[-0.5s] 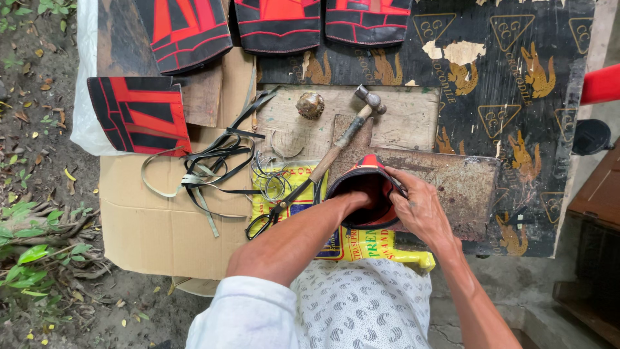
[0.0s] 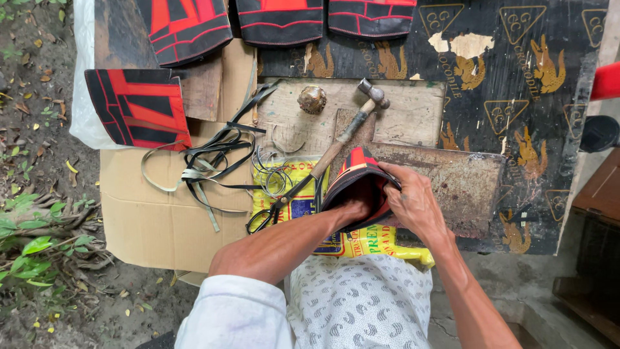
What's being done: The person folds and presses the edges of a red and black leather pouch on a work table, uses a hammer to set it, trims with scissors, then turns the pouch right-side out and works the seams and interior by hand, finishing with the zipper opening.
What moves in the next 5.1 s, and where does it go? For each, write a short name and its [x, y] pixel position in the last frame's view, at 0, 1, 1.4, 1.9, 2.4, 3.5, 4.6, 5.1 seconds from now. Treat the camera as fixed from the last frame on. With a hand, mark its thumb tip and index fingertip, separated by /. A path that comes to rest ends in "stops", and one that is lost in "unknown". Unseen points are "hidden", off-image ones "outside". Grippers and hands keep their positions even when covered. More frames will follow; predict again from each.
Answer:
left hand: [386, 198]/[393, 186] [391, 183]/[394, 171] [385, 181]/[388, 170] [386, 184]/[388, 175] [386, 185]/[388, 177] [393, 204]/[395, 199] [393, 200]/[392, 196] [391, 212]/[390, 209]
right hand: [391, 186]/[384, 161] [398, 192]/[394, 168] [394, 190]/[392, 165] [394, 193]/[391, 166] [395, 193]/[392, 167] [398, 190]/[396, 168] [400, 190]/[399, 167] [400, 189]/[400, 161]

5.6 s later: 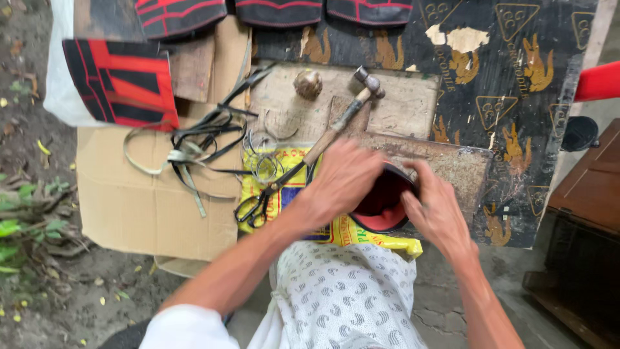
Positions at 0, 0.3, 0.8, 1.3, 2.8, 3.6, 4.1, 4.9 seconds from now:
red and black leather pouch: [382, 197] [385, 180] [364, 174] [368, 179] [368, 181] [369, 176] stops
left hand: [374, 172]/[372, 170] [420, 190]/[419, 181] [336, 202]/[337, 200] [373, 162]/[372, 162] [370, 209]/[369, 211] [372, 164]/[371, 166] [373, 162]/[372, 164] [369, 202]/[367, 206]
right hand: [403, 189]/[401, 163] [409, 185]/[418, 172] [394, 191]/[391, 159] [402, 197]/[394, 165] [402, 205]/[396, 170] [403, 197]/[397, 164] stops

